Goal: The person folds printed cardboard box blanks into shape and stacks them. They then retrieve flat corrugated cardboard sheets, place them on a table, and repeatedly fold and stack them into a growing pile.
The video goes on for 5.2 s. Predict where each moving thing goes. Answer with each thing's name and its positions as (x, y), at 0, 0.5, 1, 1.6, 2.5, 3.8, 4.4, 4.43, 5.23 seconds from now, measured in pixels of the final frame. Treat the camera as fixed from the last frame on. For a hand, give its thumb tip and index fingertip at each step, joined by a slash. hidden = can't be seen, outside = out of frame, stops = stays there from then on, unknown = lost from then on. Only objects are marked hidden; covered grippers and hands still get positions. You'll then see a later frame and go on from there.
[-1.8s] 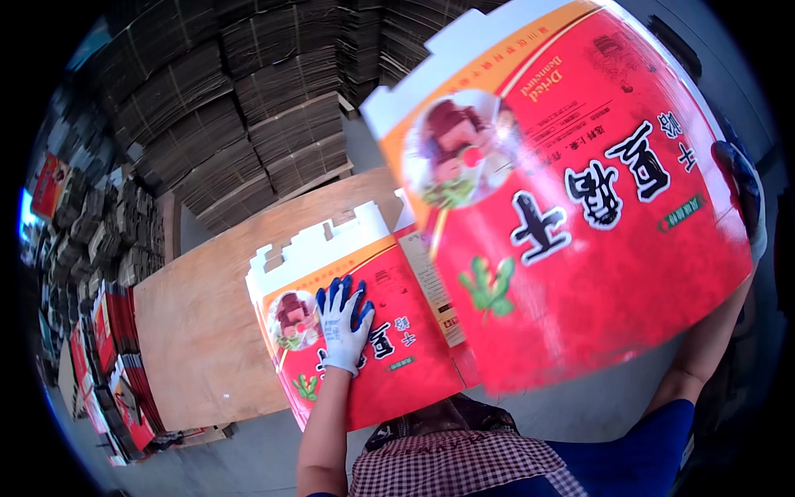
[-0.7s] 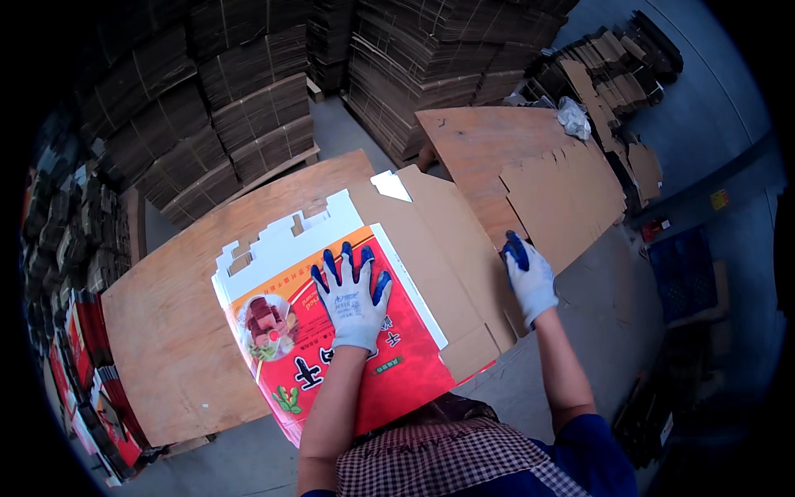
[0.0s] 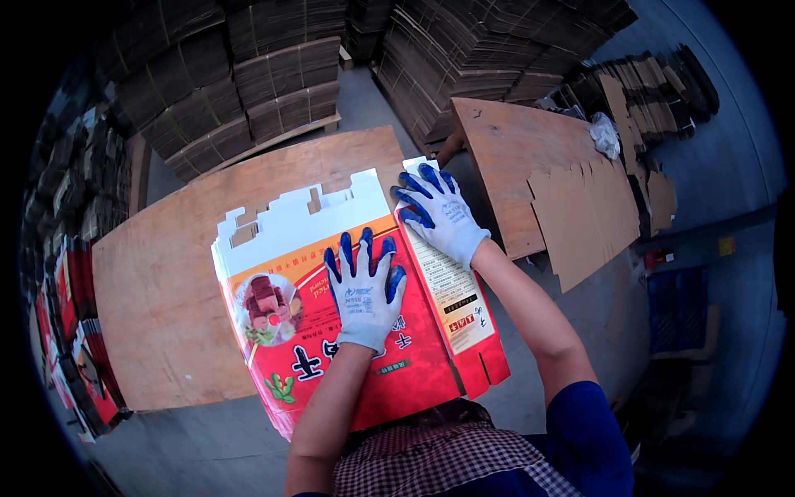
red printed cardboard box blank: (366, 311) (366, 311) (374, 303) (280, 316) (280, 316) hidden hidden hidden hidden
red printed cardboard box blank: (586, 220) (586, 220) (586, 220) (602, 214) (488, 339) (368, 326) (358, 313) (358, 312) (376, 288)
left hand: (399, 277)/(386, 247) (397, 277)/(387, 249) (384, 275)/(371, 247) (360, 276)/(348, 247) (287, 294)/(299, 263) (406, 285)/(394, 261) (404, 284)/(392, 257) (404, 285)/(391, 257) (373, 205)/(366, 178)
right hand: (405, 214)/(400, 188) (396, 208)/(396, 179) (475, 356)/(485, 321) (547, 253)/(550, 241) (640, 258)/(627, 204) (462, 218)/(453, 190) (404, 213)/(398, 188) (402, 213)/(396, 187) (404, 207)/(388, 181)

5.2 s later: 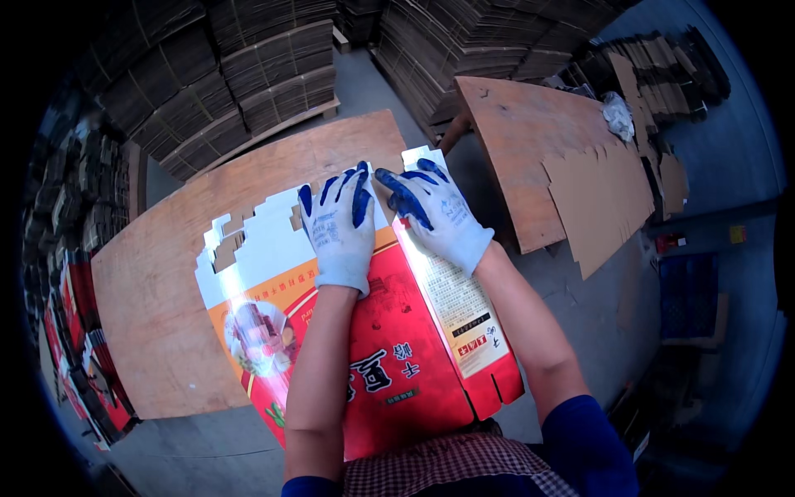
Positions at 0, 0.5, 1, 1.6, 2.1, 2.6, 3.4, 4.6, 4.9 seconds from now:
red printed cardboard box blank: (366, 317) (366, 313) (363, 310) (364, 310) (367, 312) (365, 314) (381, 308) (350, 315) (350, 315)
red printed cardboard box blank: (599, 201) (599, 201) (599, 201) (599, 201) (599, 201) (599, 201) (599, 201) (690, 220) (555, 294)
left hand: (368, 203)/(358, 173) (378, 203)/(356, 178) (383, 206)/(360, 180) (389, 204)/(361, 176) (380, 206)/(359, 176) (394, 224)/(373, 174) (370, 208)/(357, 167) (346, 326)/(317, 290) (307, 319)/(309, 289)
right hand: (403, 205)/(384, 176) (401, 209)/(382, 191) (405, 209)/(390, 188) (409, 213)/(395, 185) (402, 216)/(388, 194) (400, 197)/(394, 167) (512, 359)/(530, 326) unknown

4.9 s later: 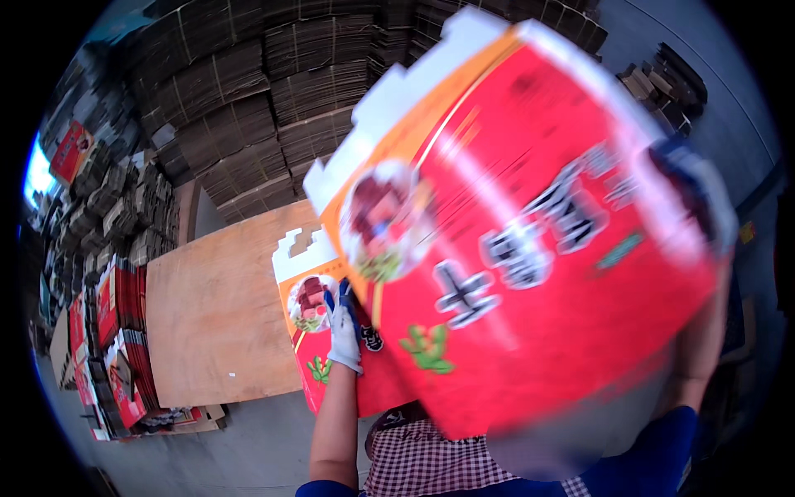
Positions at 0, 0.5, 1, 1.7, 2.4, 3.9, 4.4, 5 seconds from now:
red printed cardboard box blank: (515, 236) (388, 317) (410, 319) (403, 334) (403, 338) (348, 328) stops
red printed cardboard box blank: hidden (590, 223) (590, 223) (590, 223) (590, 223) (597, 215) (600, 211) (577, 219)
left hand: (356, 302)/(359, 283) (245, 327)/(248, 309) (434, 274)/(418, 249) (428, 274)/(411, 250) (425, 274)/(409, 249) (407, 273)/(387, 250) stops
right hand: (663, 162)/(640, 145) (456, 326)/(464, 291) (543, 263)/(545, 253) (431, 224)/(424, 207) (428, 236)/(423, 221) (555, 279)/(571, 262) (554, 266)/(562, 252) (523, 267)/(521, 263)

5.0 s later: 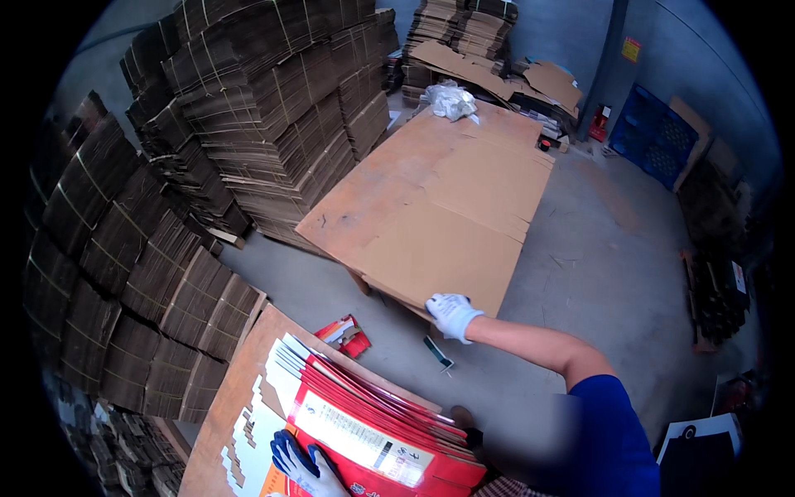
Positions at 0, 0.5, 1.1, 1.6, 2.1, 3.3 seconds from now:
red printed cardboard box blank: (453, 236) (410, 163) (281, 494) outside (342, 492) (335, 485)
left hand: (318, 448)/(289, 438) (323, 436)/(289, 423) (283, 451)/(287, 430) (282, 491)/(279, 469) outside/(298, 483) (327, 428)/(310, 423)
right hand: (438, 316)/(434, 311) (404, 83)/(403, 20) unknown

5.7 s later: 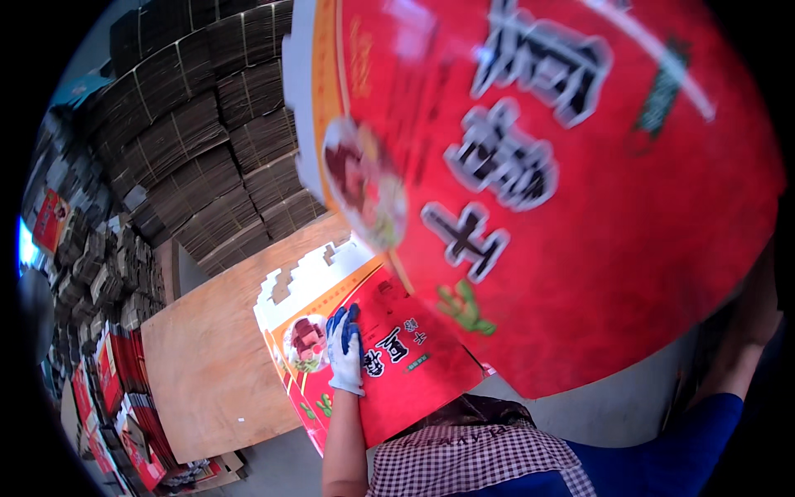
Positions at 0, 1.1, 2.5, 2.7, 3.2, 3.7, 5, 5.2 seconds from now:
red printed cardboard box blank: hidden (421, 304) hidden hidden hidden hidden (458, 255) (458, 255)
glue brush: hidden hidden (557, 169) (557, 169) (557, 169) (562, 163) (546, 156) (525, 168)
left hand: (353, 332)/(350, 312) (345, 340)/(334, 308) (576, 240)/(574, 228) (573, 229)/(569, 218) (560, 193)/(554, 189) (541, 159)/(527, 150) (532, 237)/(524, 241) (538, 302)/(518, 295)

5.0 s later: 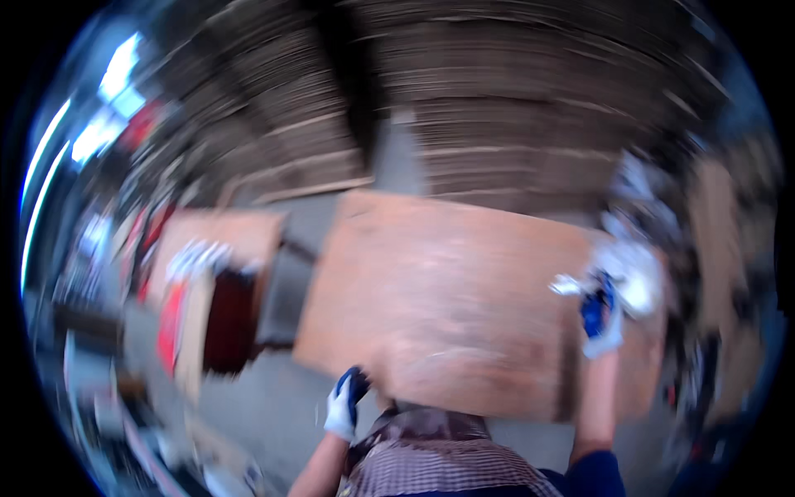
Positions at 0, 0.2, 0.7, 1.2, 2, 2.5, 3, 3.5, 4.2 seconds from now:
red printed cardboard box blank: (184, 317) (184, 317) (174, 330) (178, 331) (179, 330) (184, 331) (184, 330) (183, 327) (187, 319)
glue brush: (581, 286) (412, 297) (209, 365) (209, 329) (205, 354) (213, 377) (212, 363) (214, 289) (297, 311)
left hand: (349, 376)/(359, 369) (265, 409)/(293, 393) (215, 392)/(228, 380) (230, 390)/(232, 383) (225, 392)/(234, 387) (240, 401)/(231, 386) (235, 398)/(235, 387) (223, 393)/(231, 387) (208, 379)/(221, 367)
right hand: (604, 276)/(599, 272) (426, 288)/(425, 277) (208, 374)/(203, 360) (208, 338)/(202, 323) (202, 363)/(195, 348) (207, 385)/(199, 369) (209, 369)/(199, 354) (214, 295)/(205, 283) (293, 325)/(288, 310)

